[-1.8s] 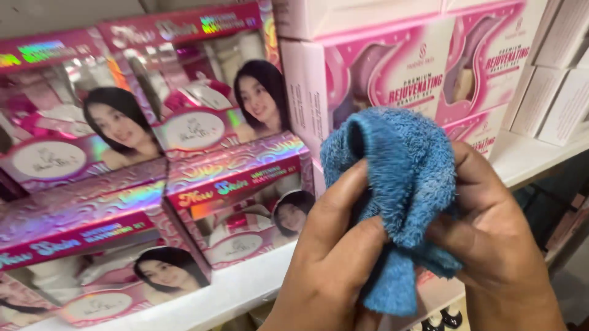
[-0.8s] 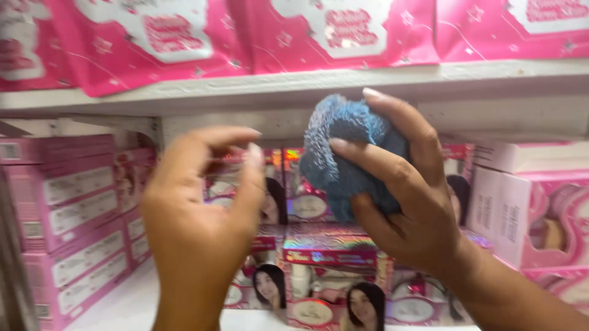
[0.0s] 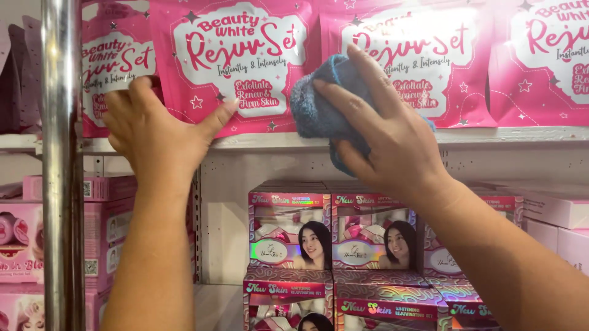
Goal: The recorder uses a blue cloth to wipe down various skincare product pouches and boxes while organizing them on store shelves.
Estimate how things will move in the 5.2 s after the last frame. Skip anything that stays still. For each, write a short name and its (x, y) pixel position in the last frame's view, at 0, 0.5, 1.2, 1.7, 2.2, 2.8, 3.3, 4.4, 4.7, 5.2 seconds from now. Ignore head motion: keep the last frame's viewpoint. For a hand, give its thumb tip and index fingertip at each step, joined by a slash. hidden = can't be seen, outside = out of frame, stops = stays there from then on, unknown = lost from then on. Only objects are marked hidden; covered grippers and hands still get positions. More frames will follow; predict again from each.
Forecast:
blue cloth: (336, 106) (333, 97) (329, 102) (339, 107) (344, 110) (350, 111) (344, 113) (318, 124) (324, 122) (434, 103)
pink Rejuv Set pouch: (237, 63) (232, 48) (229, 44) (176, 52) (196, 181) (210, 267) (202, 245) (179, 255) stops
left hand: (233, 110)/(145, 84) (233, 100)/(159, 87) (233, 83)/(170, 67) (181, 102)/(87, 70) unknown
right hand: (343, 145)/(321, 86) (338, 122)/(329, 59) (334, 120)/(329, 66) (341, 127)/(343, 74) (353, 126)/(352, 80) (366, 121)/(368, 88) (367, 128)/(362, 95) (342, 150)/(313, 114) (347, 144)/(360, 105) (447, 124)/(472, 96)

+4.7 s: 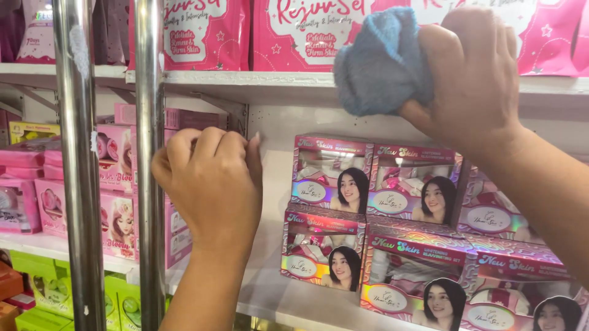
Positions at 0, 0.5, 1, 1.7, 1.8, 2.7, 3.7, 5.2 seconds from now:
blue cloth: (382, 64) (526, 42) (460, 59) (399, 64) (383, 64) (257, 142) (265, 148) (368, 55)
pink Rejuv Set pouch: (534, 35) (534, 35) (436, 11) (356, 2) (323, 5) (215, 201) (215, 195) hidden
pink Rejuv Set pouch: (308, 29) (308, 29) (308, 29) (308, 29) (308, 29) (308, 29) (308, 29) (296, 28)
left hand: (251, 136)/(238, 145) (380, 53)/(344, 23) (382, 40)/(332, 22) (295, 17)/(269, 8) (257, 27)/(231, 22) (206, 235)/(204, 221) (226, 217)/(204, 213) (296, 56)/(252, 24)
right hand: (405, 93)/(430, 41) (539, 69)/(583, 31) (465, 75)/(498, 19) (408, 77)/(422, 45) (395, 88)/(408, 47) (289, 161)/(280, 134) (297, 167)/(286, 139) (376, 46)/(405, 12)

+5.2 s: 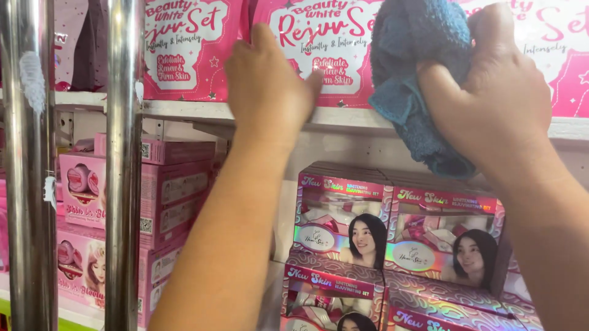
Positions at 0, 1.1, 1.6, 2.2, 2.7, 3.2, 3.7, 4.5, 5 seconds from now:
blue cloth: (419, 78) (418, 84) (416, 86) (359, 103) (325, 239) (318, 231) (343, 250) (370, 202) (413, 93)
pink Rejuv Set pouch: (320, 44) (347, 35) (332, 27) (245, 91) (216, 261) (253, 245) (259, 232) (247, 263) (247, 263)
left hand: (319, 78)/(266, 39) (333, 53)/(245, 13) (326, 50)/(251, 24) (259, 151)/(113, 116) (215, 310)/(107, 296) (260, 293)/(217, 278) (251, 271)/(231, 257) (264, 235)/(224, 216) (240, 104)/(218, 97)
right hand: (432, 67)/(477, 21) (439, 73)/(465, 63) (432, 77)/(458, 64) (376, 136)/(394, 85) (324, 225)/(339, 197) (316, 219)/(341, 199) (345, 237)/(368, 215) (400, 227)/(405, 194) (420, 88)/(464, 54)

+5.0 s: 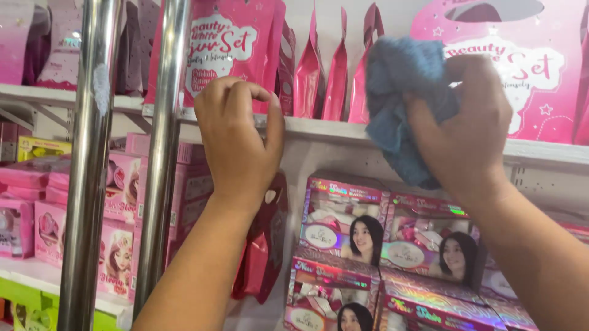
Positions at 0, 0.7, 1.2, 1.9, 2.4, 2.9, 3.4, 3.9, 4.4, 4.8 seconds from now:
blue cloth: (407, 101) (352, 110) (369, 110) (346, 193) (330, 242) (341, 234) (334, 232) (323, 236) (332, 242) (331, 258)
pink Rejuv Set pouch: (230, 51) (232, 40) (252, 39) (306, 148) (218, 222) (214, 217) (224, 196) (244, 190) (269, 196) (275, 199)
left hand: (275, 102)/(261, 96) (247, 73)/(220, 51) (282, 69)/(261, 33) (282, 225)/(253, 149) (180, 305)/(179, 265) (165, 293)/(171, 263) (181, 257)/(185, 230) (212, 234)/(213, 214) (234, 249)/(233, 217) (252, 247)/(244, 216)
right hand: (412, 97)/(444, 74) (357, 119)/(372, 93) (383, 116)/(392, 86) (355, 190)/(357, 159) (335, 234)/(337, 209) (344, 217)/(348, 198) (337, 215)/(339, 197) (327, 217)/(330, 199) (337, 223)/(342, 210) (335, 259)/(333, 229)

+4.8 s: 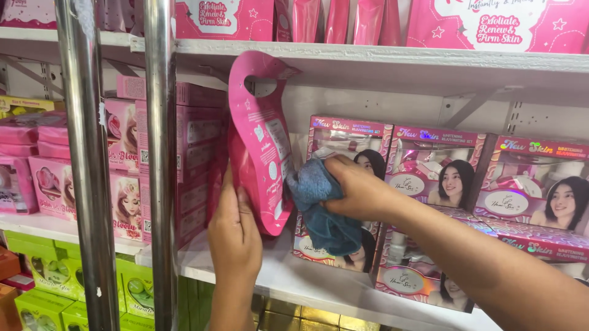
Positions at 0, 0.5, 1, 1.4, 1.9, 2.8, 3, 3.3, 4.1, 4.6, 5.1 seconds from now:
blue cloth: (322, 204) (324, 213) (327, 221) (333, 229) (341, 187) (388, 12) (389, 33) (397, 33) (391, 49) (379, 43) (367, 39)
pink Rejuv Set pouch: (262, 145) (280, 180) (283, 192) (285, 186) (292, 170) stops
pink Rejuv Set pouch: (224, 18) (224, 18) (224, 18) (224, 18) (224, 18) (224, 18) (224, 18) (224, 18) outside outside outside
left hand: (241, 196)/(229, 165) (282, 217)/(256, 175) (260, 242)/(253, 221) (269, 219)/(269, 214) (275, 195)/(263, 196) outside (295, 9)/(288, 3) (301, 25)/(298, 12) (271, 6)/outside (277, 40)/outside outside
right hand: (327, 204)/(324, 176) (333, 214)/(324, 189) (341, 223)/(322, 190) (353, 229)/(326, 199) (363, 181)/(354, 156) (405, 6)/outside (396, 17)/outside (409, 14)/outside (372, 38)/(389, 26) (363, 70)/(385, 24) (357, 62)/(387, 20)

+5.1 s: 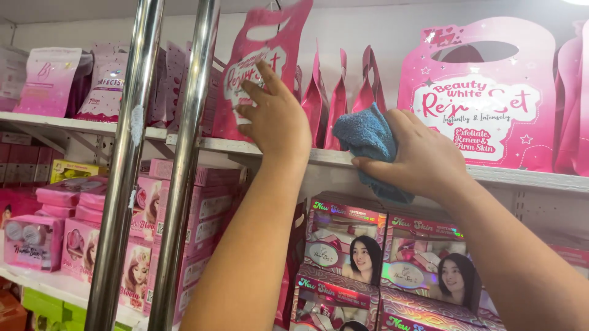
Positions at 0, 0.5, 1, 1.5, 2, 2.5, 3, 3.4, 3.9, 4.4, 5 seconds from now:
blue cloth: (368, 145) (360, 124) (355, 163) (322, 260) (333, 269) (353, 268) (360, 290) (320, 92) (257, 147) (269, 147) (289, 140)
pink Rejuv Set pouch: (260, 75) (244, 116) (256, 193) (224, 243) (243, 276) (252, 269) (278, 240) stops
left hand: (285, 98)/(255, 64) (263, 175)/(196, 114) (248, 265)/(218, 190) (211, 330)/(191, 255) outside/(257, 281) (295, 325)/(250, 267) (276, 303)/(228, 236) (212, 130)/(202, 90) (208, 135)/(199, 106) (207, 136)/(205, 117) (242, 114)/(247, 99)
right hand: (358, 167)/(389, 129) (374, 168)/(382, 115) (376, 169)/(386, 140) (322, 246)/(302, 213) (342, 245)/(328, 213) (357, 246)/(352, 219) (355, 257)/(345, 218) (337, 92)/(341, 58) (231, 134)/(227, 134) (235, 135)/(236, 138) (293, 144)/(300, 147)

